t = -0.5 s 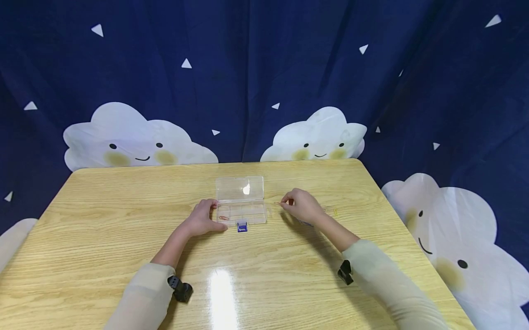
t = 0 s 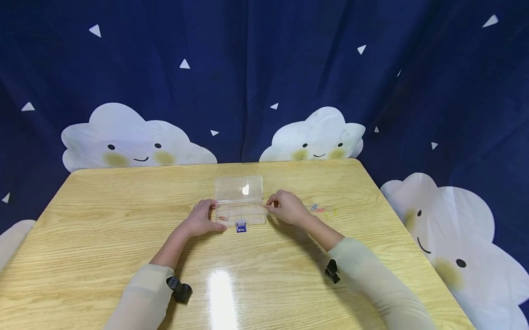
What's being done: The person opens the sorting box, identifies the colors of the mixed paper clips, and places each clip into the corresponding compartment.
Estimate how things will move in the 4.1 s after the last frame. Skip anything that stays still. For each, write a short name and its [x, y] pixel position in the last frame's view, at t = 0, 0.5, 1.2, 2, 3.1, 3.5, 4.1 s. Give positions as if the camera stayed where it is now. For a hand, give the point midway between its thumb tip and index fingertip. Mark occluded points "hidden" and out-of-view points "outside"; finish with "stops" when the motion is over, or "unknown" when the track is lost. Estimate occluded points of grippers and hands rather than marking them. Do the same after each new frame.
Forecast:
red paper clip: [263, 206] [252, 207] [239, 209] [228, 212] [221, 217] stops
right hand: [269, 208] [259, 209] [247, 210] [234, 212] [226, 217] [229, 214] [246, 207]

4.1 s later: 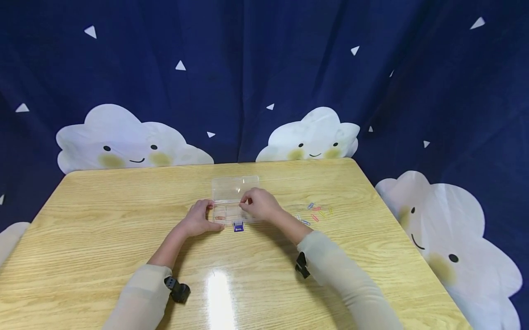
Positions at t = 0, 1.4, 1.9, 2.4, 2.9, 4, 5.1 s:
right hand: [243, 206] [295, 201] [311, 203] [323, 207] [330, 206] [333, 212] [336, 210]

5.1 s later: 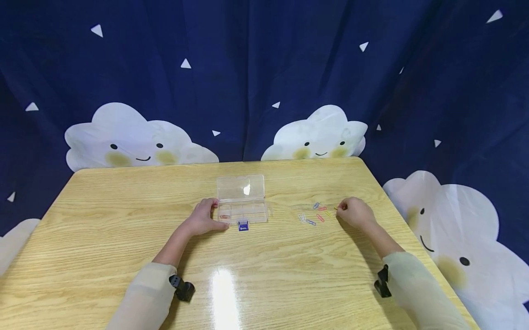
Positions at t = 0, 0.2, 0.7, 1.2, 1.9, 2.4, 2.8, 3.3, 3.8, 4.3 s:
yellow paper clip: [336, 210] [336, 208] [333, 205] [327, 204] [316, 203] [308, 203] [303, 203] [296, 203] [288, 203] [280, 203]
right hand: [342, 210] [342, 208] [338, 206] [332, 205] [320, 204] [313, 204] [307, 203] [300, 203] [292, 205] [284, 203]

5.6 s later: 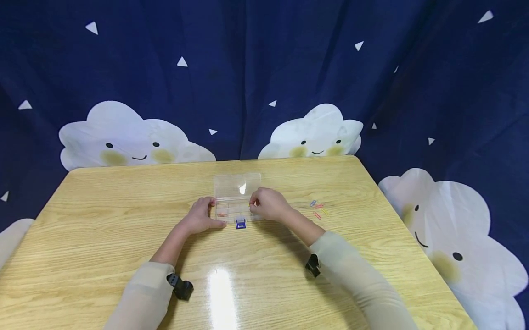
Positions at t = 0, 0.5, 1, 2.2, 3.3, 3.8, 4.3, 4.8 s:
yellow paper clip: [250, 205] [241, 208] [235, 211] [233, 214] stops
right hand: [255, 206] [245, 209] [240, 211] [238, 212] [265, 200] [283, 196] [303, 198] [322, 206]

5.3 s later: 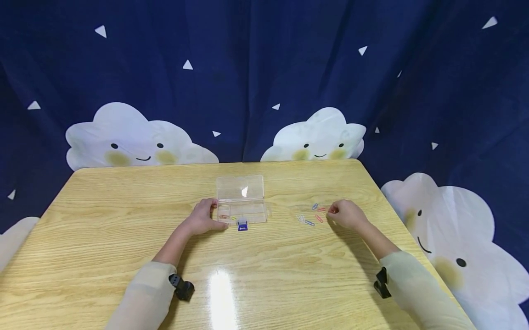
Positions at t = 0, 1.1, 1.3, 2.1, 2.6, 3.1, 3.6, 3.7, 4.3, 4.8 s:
yellow paper clip: [327, 215] [327, 212] [327, 211] [322, 206] [318, 205] [314, 204] [308, 204] [307, 204] [297, 203] [290, 202]
right hand: [331, 215] [331, 211] [331, 210] [326, 207] [322, 207] [319, 205] [313, 204] [312, 204] [301, 203] [294, 203]

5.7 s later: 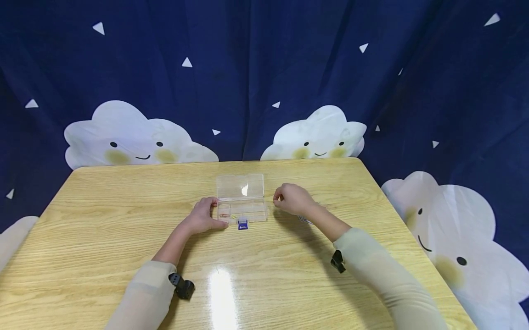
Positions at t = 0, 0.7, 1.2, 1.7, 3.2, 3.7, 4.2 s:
yellow paper clip: [273, 202] [259, 204] [247, 205] [238, 211] [234, 216] stops
right hand: [277, 203] [264, 205] [252, 206] [243, 210] [273, 201] [289, 206] [303, 214]

